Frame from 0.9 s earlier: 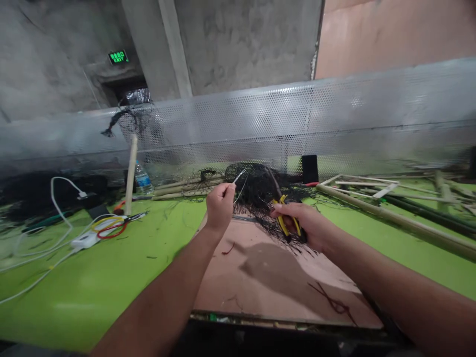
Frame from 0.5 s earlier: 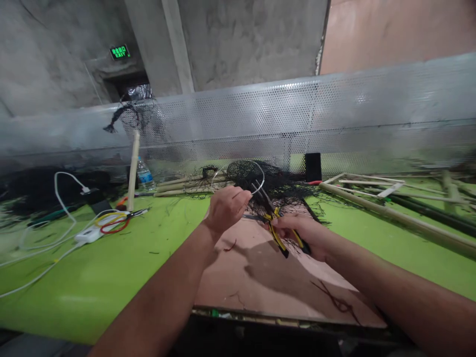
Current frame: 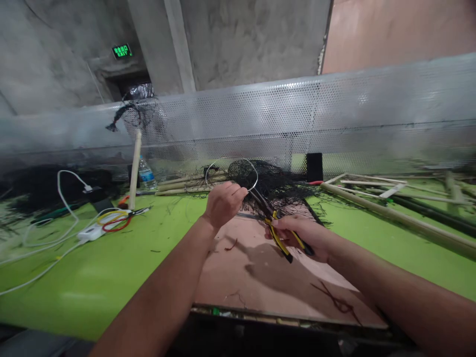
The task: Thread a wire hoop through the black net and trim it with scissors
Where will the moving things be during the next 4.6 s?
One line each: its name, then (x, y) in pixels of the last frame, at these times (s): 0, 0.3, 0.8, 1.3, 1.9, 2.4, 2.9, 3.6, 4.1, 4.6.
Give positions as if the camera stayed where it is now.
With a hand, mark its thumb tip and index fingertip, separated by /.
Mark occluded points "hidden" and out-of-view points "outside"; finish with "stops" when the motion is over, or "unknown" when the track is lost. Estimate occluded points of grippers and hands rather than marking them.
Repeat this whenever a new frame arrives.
yellow-handled pliers: (273, 218) (273, 215) (274, 216) (275, 212) (274, 205) (273, 210) stops
silver wire hoop: (231, 178) (233, 178) (237, 178) (247, 185) (260, 184) (261, 191) (265, 191) (269, 193) stops
left hand: (244, 194)/(242, 197) (244, 194)/(244, 197) (247, 197)/(248, 198) (251, 189)/(250, 199) (240, 180)/(243, 185) (241, 180)/(244, 182) (243, 183)/(245, 190) (252, 189)/(253, 197) (251, 189)/(250, 201) (253, 189)/(251, 201)
right hand: (273, 224)/(286, 234) (274, 222)/(287, 233) (276, 220)/(287, 233) (271, 222)/(279, 232) (273, 220)/(280, 227) (272, 223)/(285, 231) (271, 225)/(281, 233) (272, 220)/(280, 229) (274, 222)/(285, 230) (269, 226)/(281, 230)

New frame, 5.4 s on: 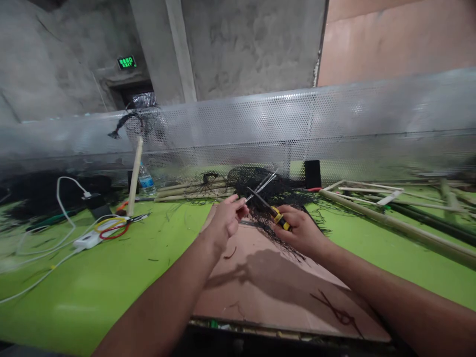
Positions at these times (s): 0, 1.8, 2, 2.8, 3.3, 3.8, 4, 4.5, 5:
yellow-handled pliers: (274, 212) (287, 219) (313, 204) (362, 233) stops
silver wire hoop: (260, 188) (227, 181) (233, 181) (246, 185) (254, 210) (270, 204) (269, 211) (272, 220) (274, 216)
left hand: (242, 198)/(237, 191) (204, 183)/(199, 178) (209, 185)/(204, 180) (220, 185)/(217, 179) (234, 197)/(233, 190) (269, 220)/(272, 217) (270, 224)/(267, 229) (266, 224)/(264, 230) (264, 204)/(266, 213)
right hand: (274, 225)/(280, 233) (290, 229)/(304, 230) (314, 206)/(323, 214) unknown

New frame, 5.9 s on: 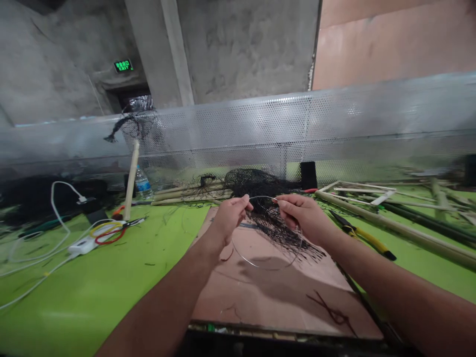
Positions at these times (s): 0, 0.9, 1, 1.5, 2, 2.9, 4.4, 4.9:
silver wire hoop: (266, 233) (269, 232) (269, 233) (237, 197) (185, 205) (189, 200) (245, 217) (229, 210)
thin short tie wire: hidden hidden hidden hidden hidden (230, 212) (254, 202) (258, 201)
left hand: (248, 195)/(253, 209) (252, 198)/(251, 209) (252, 198)/(251, 210) (208, 183)/(213, 190) (182, 176)/(189, 181) (184, 176)/(190, 182) (241, 193)/(245, 195) (245, 197)/(245, 201)
right hand: (278, 202)/(274, 204) (283, 199)/(280, 202) (282, 200)/(280, 204) (272, 208)/(269, 208) (240, 225)/(240, 225) (234, 212)/(234, 214) (265, 210)/(261, 212) (272, 206)/(267, 208)

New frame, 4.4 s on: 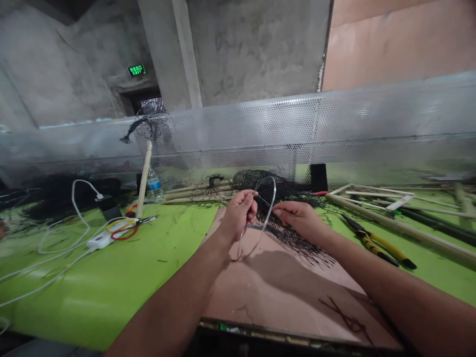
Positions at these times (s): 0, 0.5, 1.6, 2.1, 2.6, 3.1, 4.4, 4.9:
silver wire hoop: (257, 218) (240, 211) (285, 233) (286, 246) (286, 273) (278, 256) (275, 241) (275, 235)
thin short tie wire: (266, 203) (269, 202) (269, 206) (270, 208) (280, 211) (266, 221) (277, 213) (280, 206)
left hand: (253, 194)/(256, 196) (257, 198)/(257, 202) (264, 199)/(257, 206) (267, 203)/(261, 212) (282, 221)/(270, 229) (270, 212)/(262, 220) (276, 208)/(270, 216) (282, 209)/(275, 220)
right hand: (277, 212)/(273, 213) (284, 207)/(279, 209) (279, 214)/(276, 218) (279, 216)/(276, 221) (290, 208)/(288, 213) (272, 225)/(276, 232) (274, 216)/(282, 224) (285, 213)/(288, 221)

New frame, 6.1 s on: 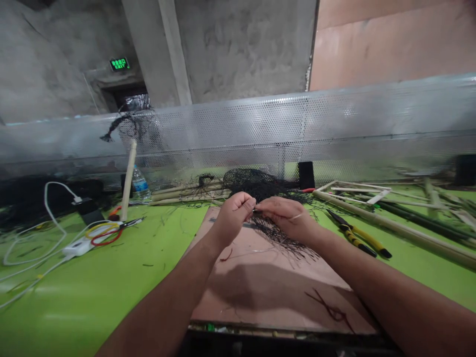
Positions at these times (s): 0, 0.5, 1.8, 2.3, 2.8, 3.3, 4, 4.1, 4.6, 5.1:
thin short tie wire: (257, 209) (261, 214) (263, 217) (260, 208) (259, 208) (262, 215) (262, 213) (262, 211) (266, 215) (262, 211)
left hand: (255, 200)/(251, 211) (260, 206)/(256, 214) (261, 213)/(258, 219) (256, 202)/(253, 213) (257, 201)/(253, 213) (260, 208)/(257, 216) stops
right hand: (268, 213)/(256, 211) (260, 219)/(269, 227) (262, 212)/(258, 218) (264, 213)/(256, 211) (268, 215)/(257, 213) (266, 217)/(266, 225) (265, 216)/(264, 222) (264, 215)/(266, 221) (266, 220)/(271, 226) (267, 219)/(260, 211)

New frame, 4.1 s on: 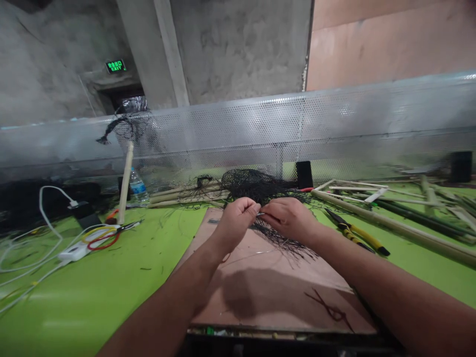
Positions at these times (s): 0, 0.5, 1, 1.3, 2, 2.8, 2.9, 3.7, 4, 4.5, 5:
silver wire hoop: (257, 232) (255, 231) (253, 232) (253, 230) (252, 231) (255, 233) (255, 233) (254, 231) (251, 228) (247, 230) (251, 231)
thin short tie wire: (260, 212) (264, 216) (260, 212) (276, 192) (253, 210) (261, 215) (262, 214) (256, 212) (255, 208) (251, 214) (258, 219)
left hand: (258, 204)/(254, 217) (261, 208)/(258, 217) (258, 208)/(255, 215) (256, 205)/(252, 213) (253, 200)/(249, 211) (258, 206)/(255, 214) (258, 206)/(255, 214) (254, 204)/(251, 211) (252, 200)/(249, 210) (247, 197)/(243, 207) (259, 209)/(256, 216)
right hand: (262, 216)/(265, 222) (264, 220)/(270, 227) (264, 220)/(257, 212) (262, 215)/(258, 210) (267, 217)/(258, 214) (260, 219)/(268, 224) (261, 216)/(271, 224) (264, 208)/(255, 209) (263, 207)/(258, 205) (262, 217)/(257, 216) (258, 222)/(261, 233)

